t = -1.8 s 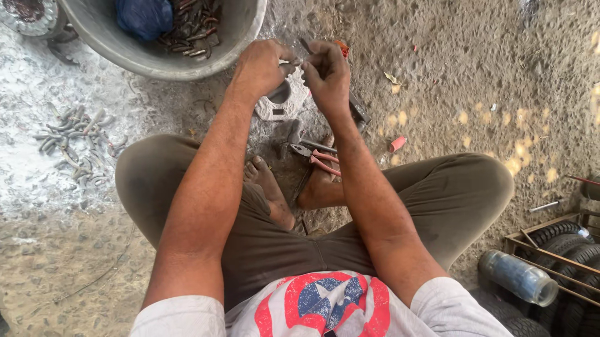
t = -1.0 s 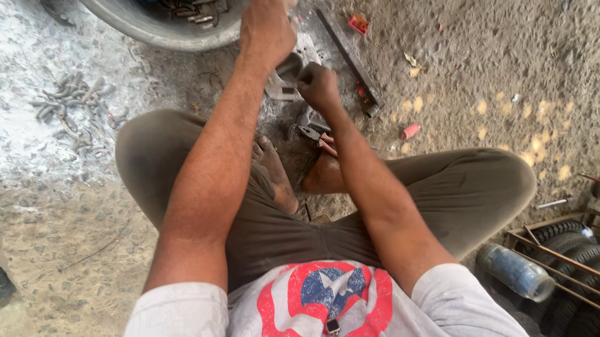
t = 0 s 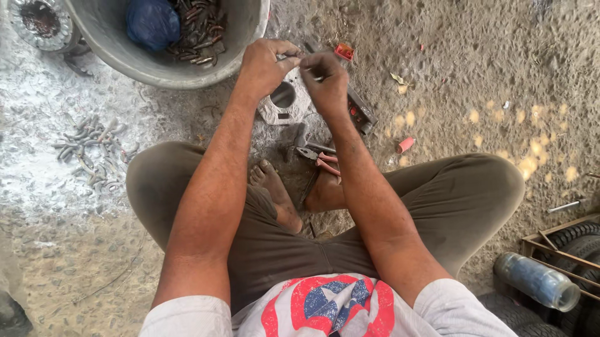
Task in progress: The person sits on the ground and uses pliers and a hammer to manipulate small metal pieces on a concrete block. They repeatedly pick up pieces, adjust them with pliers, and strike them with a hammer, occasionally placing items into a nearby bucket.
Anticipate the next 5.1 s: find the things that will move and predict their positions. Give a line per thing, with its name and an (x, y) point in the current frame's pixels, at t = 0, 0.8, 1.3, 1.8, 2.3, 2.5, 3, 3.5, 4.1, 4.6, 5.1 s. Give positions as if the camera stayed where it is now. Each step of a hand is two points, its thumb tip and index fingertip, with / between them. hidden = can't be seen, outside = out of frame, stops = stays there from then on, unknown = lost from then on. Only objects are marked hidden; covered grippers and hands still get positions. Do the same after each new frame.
left hand: (301, 60)/(301, 50) (288, 44)/(281, 40) (288, 57)/(274, 62) (300, 59)/(299, 47) (273, 67)/(282, 58) (284, 71)/(288, 68) outside (115, 93)/(120, 96) (147, 170)/(138, 169) (133, 179)/(122, 177) (124, 183)/(114, 184)
right hand: (297, 63)/(302, 55) (272, 104)/(285, 101) (286, 86)/(293, 87) (308, 57)/(314, 44) (288, 90)/(293, 88) (293, 59)/(294, 55) (434, 52)/(435, 49) (429, 82)/(432, 80) (406, 84)/(410, 79) (405, 91)/(409, 87) (403, 89)/(408, 85)

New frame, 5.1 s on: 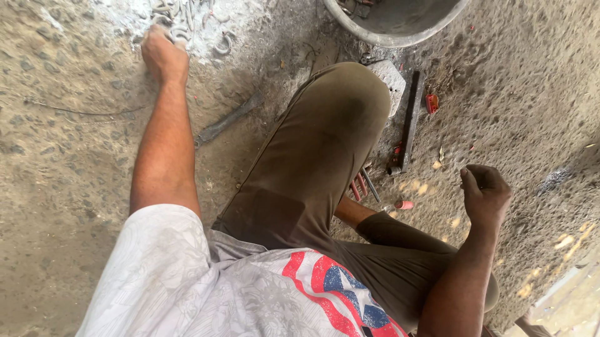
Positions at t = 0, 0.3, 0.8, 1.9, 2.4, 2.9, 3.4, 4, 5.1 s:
handful of dusty curved metal pieces: hidden (173, 47) (169, 32) (223, 23) (325, 76) (426, 128) (440, 131) (427, 98) (422, 85)
left hand: (179, 39)/(170, 31) (180, 50)/(173, 43) (184, 35)/(177, 21) outside/(222, 1) (418, 79)/(407, 64) (454, 127)/(441, 120) (431, 118)/(438, 117) (422, 110)/(428, 110) (422, 86)/(428, 84)
right hand: (464, 171)/(469, 171) (465, 172)/(468, 172) (467, 173)/(471, 171) (466, 174)/(471, 170) (444, 157)/(450, 155) (425, 134)/(430, 129) (443, 139)/(440, 133) (458, 142)/(455, 137) (418, 97)/(422, 100)

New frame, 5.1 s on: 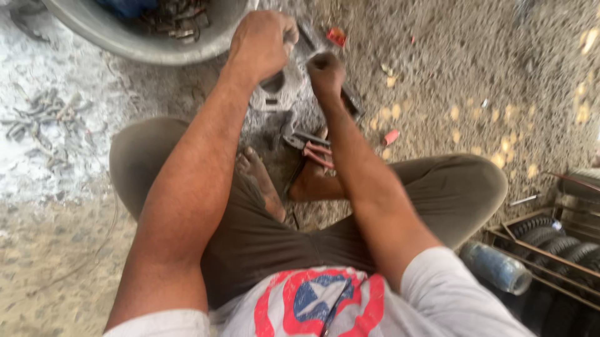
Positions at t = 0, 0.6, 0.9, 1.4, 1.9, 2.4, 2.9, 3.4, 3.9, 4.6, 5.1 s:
handful of dusty curved metal pieces: (290, 43) (287, 45) (286, 45) (297, 45) (294, 40) (287, 50) (289, 54) (293, 50) (298, 33) (276, 31) (275, 20)
left hand: (291, 43)/(293, 37) (280, 48)/(293, 43) (280, 51)/(293, 46) (299, 50)/(299, 40) (303, 49)/(297, 38) (289, 48)/(285, 34) (293, 50)/(283, 38) (298, 51)/(292, 40) (299, 44)/(297, 28) (278, 31)/(287, 12) (273, 19)/outside
right hand: (307, 48)/(312, 47) (302, 56)/(306, 54) (302, 57)/(303, 57) (302, 46)/(312, 43) (300, 40)/(307, 35) (292, 64)/(294, 61) (292, 63)/(294, 60) (299, 44)/(305, 40) (309, 39)/(316, 25) (316, 44)/(317, 45) outside

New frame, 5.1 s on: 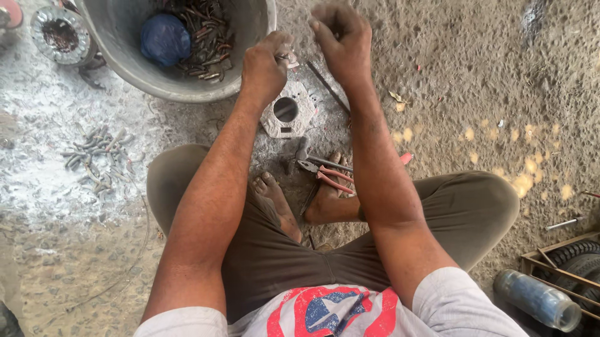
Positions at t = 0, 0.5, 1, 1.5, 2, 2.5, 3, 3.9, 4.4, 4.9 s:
metal-handled hammer: (320, 161) (320, 161) (320, 161) (320, 161) (320, 161) (320, 161) (320, 161) (353, 173) (345, 176) (356, 146)
handful of dusty curved metal pieces: (287, 59) (296, 60) (302, 66) (306, 67) (307, 67) (293, 69) (292, 75) (261, 82) (265, 84) (252, 87)
left hand: (285, 58)/(292, 36) (295, 62)/(304, 43) (300, 64)/(304, 60) (304, 74)/(306, 61) (306, 72)/(304, 55) (301, 71)/(295, 58) (300, 80)/(294, 74) (265, 85)/(264, 80) (269, 87)/(269, 81) (254, 86)/(251, 81)
right hand: (315, 20)/(318, 23) (303, 67)/(306, 61) (307, 71)/(310, 67) (315, 69)/(318, 64) (319, 71)/(320, 66) (312, 91)/(316, 88) (319, 85)/(325, 84) (317, 177)/(320, 163) (307, 172)/(314, 164) (308, 121)/(315, 131)

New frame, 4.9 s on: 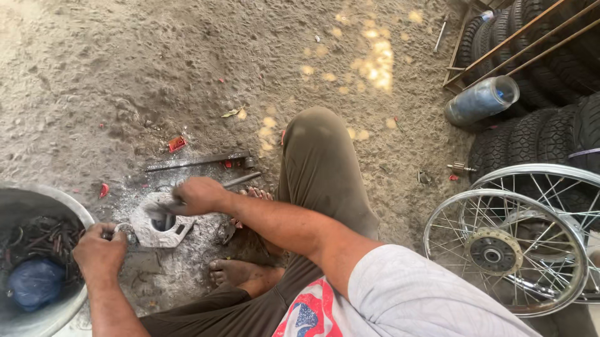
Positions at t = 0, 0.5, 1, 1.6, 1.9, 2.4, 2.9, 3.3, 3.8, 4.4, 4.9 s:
metal-handled hammer: (208, 188) (203, 131) (221, 111) (222, 108) (215, 108) (215, 109) (214, 111) (206, 120) (202, 125) (223, 74) (225, 51)
handful of dusty curved metal pieces: (120, 231) (122, 235) (123, 231) (127, 230) (127, 229) (130, 229) (128, 229) (128, 229) (129, 228) (127, 230) (140, 219)
left hand: (119, 230)/(115, 229) (123, 234)/(116, 234) (126, 232)/(122, 228) (133, 229)/(128, 224) (137, 228)/(130, 222) (137, 229)/(133, 223) (134, 229)/(131, 224) (133, 231)/(130, 225) (135, 229)/(130, 222) (141, 232)/(135, 227) (144, 192)/(142, 192)
right hand: (165, 212)/(184, 207) (180, 143)/(178, 133) (194, 123)/(199, 118) (198, 121)/(204, 118) (194, 124)/(199, 120) (192, 125)/(197, 119) (190, 125)/(194, 121) (185, 134)/(189, 129) (181, 141)/(190, 134) (202, 71)/(197, 68) (215, 66)/(221, 81)

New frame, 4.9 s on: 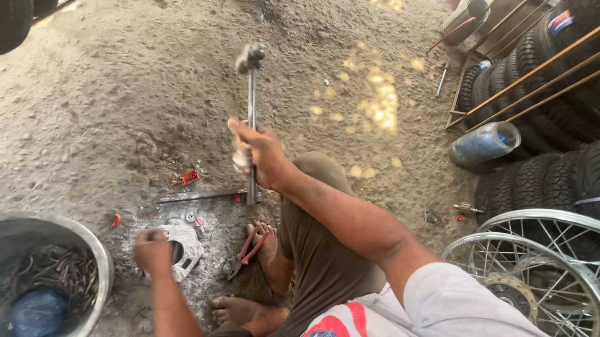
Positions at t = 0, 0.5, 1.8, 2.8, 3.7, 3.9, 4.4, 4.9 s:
metal-handled hammer: (251, 110) (195, 169) (159, 231) (164, 236) (171, 225) (176, 236) (167, 229) (176, 235)
handful of dusty curved metal pieces: (149, 254) (162, 243) hidden hidden hidden hidden hidden hidden
left hand: (156, 227)/(154, 226) (162, 242)/(160, 238) (150, 238)/(141, 242) (152, 237)/(140, 242) (153, 237)/(140, 239) (151, 240)/(140, 242) (152, 231)/(147, 235) (159, 232)/(148, 235)
right hand: (239, 118)/(243, 131) (202, 189)/(217, 196) (157, 237)/(176, 245) (160, 244)/(180, 250) (163, 232)/(185, 242) (166, 245)/(192, 246) (163, 236)/(185, 244) (173, 242)/(195, 246)

